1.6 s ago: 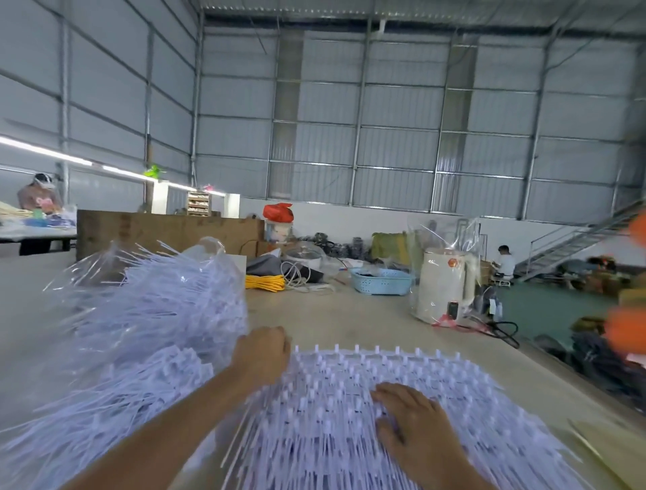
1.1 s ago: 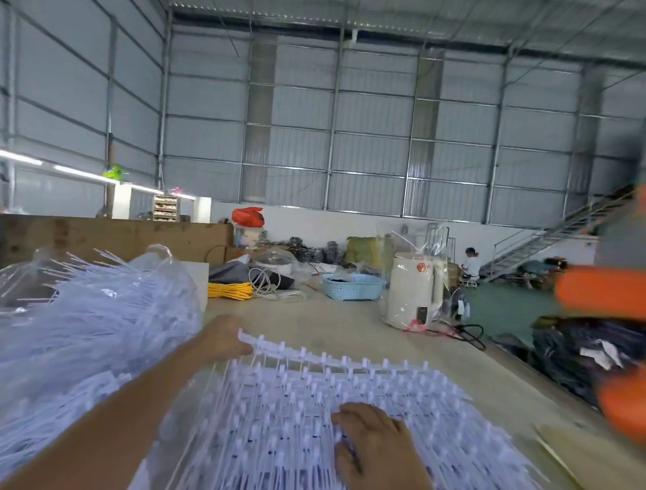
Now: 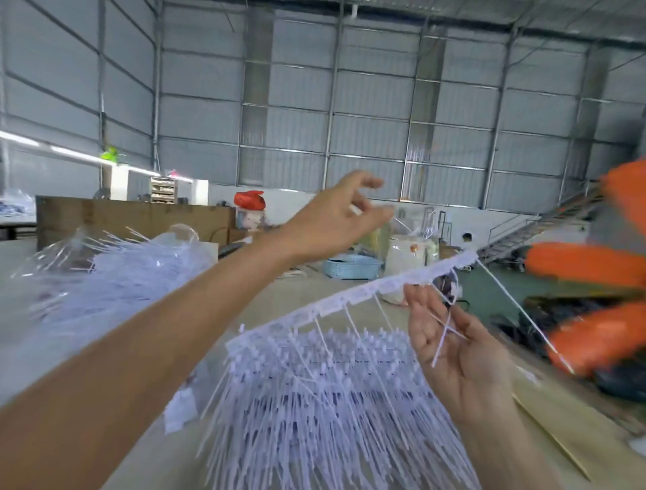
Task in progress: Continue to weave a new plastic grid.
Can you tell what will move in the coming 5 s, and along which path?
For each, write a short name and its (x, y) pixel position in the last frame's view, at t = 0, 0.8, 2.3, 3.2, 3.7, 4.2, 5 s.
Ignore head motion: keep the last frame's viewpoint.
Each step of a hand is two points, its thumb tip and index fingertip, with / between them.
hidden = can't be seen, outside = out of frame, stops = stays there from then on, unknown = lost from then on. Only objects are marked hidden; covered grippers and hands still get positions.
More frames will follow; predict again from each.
strip of white plastic tag ties: (355, 298) (377, 375) (427, 360) (381, 367) (384, 370) (386, 361) (386, 352)
bunch of white plastic tag ties: hidden hidden hidden (279, 381) (284, 377) (266, 384) (307, 389)
left hand: (395, 206)/(384, 185) (274, 373)/(247, 384) (302, 319)/(291, 339) (283, 316)/(305, 345) (299, 331)/(297, 359) (296, 336)/(291, 357) (302, 314)/(325, 344)
right hand: (447, 299)/(415, 285) (489, 355)/(479, 357) (299, 332)/(296, 335) (277, 336)/(268, 327) (295, 359)/(295, 363) (293, 360)/(289, 356) (297, 353)/(315, 338)

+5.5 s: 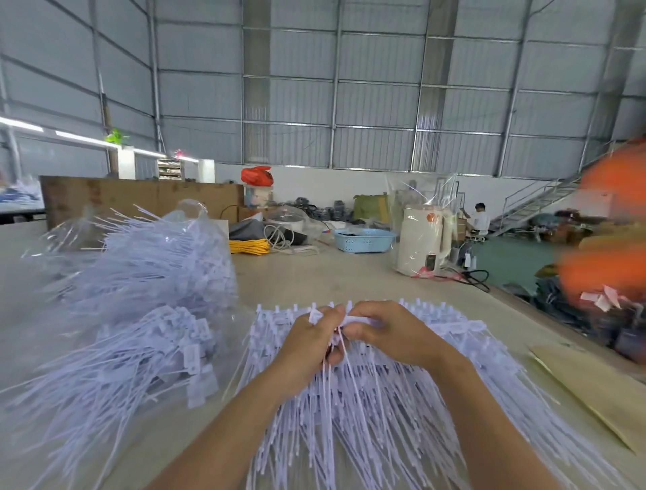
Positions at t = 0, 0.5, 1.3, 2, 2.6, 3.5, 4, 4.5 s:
strip of white plastic tag ties: (426, 327) (426, 305) (473, 284) (407, 333) (404, 342) (415, 342) stops
bunch of white plastic tag ties: (325, 364) (318, 364) (327, 369) (299, 359) (300, 361) (300, 346) (311, 318) (137, 347)
left hand: (343, 306)/(345, 329) (341, 302)/(335, 325) (345, 314)/(346, 336) (293, 283)/(324, 311) (316, 307)/(311, 321) (300, 281)/(298, 299) (329, 294)/(320, 315) (137, 306)/(141, 304)
right hand: (343, 327)/(343, 332) (341, 316)/(352, 322) (390, 254)/(380, 252) (304, 314)/(301, 307) (319, 327)/(318, 335) (328, 295)/(343, 301) (310, 315)/(310, 349) (324, 306)/(329, 315)

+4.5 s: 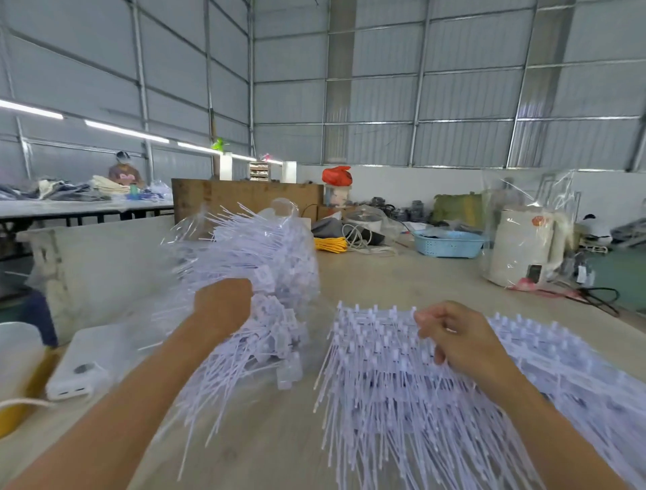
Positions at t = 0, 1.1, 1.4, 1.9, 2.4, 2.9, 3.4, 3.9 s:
strip of white plastic tag ties: (540, 364) (566, 363) (578, 348) (600, 350) (644, 328) (551, 345) (542, 349) (548, 369)
small bunch of white plastic tag ties: hidden hidden hidden hidden (400, 366) (414, 359) (407, 360) (209, 297)
left hand: (240, 292)/(243, 291) (368, 278)/(366, 277) (460, 298)/(451, 316) (455, 303)/(451, 323) (419, 319)/(413, 347) (425, 267)/(439, 321) (428, 303)/(425, 331) (263, 273)/(236, 282)
right hand: (415, 312)/(419, 321) (469, 332)/(474, 337) (457, 324)/(456, 326) (470, 323)/(475, 328) (550, 259)/(548, 252) (433, 313)/(414, 293) (429, 326)/(442, 339) (459, 322)/(474, 340)

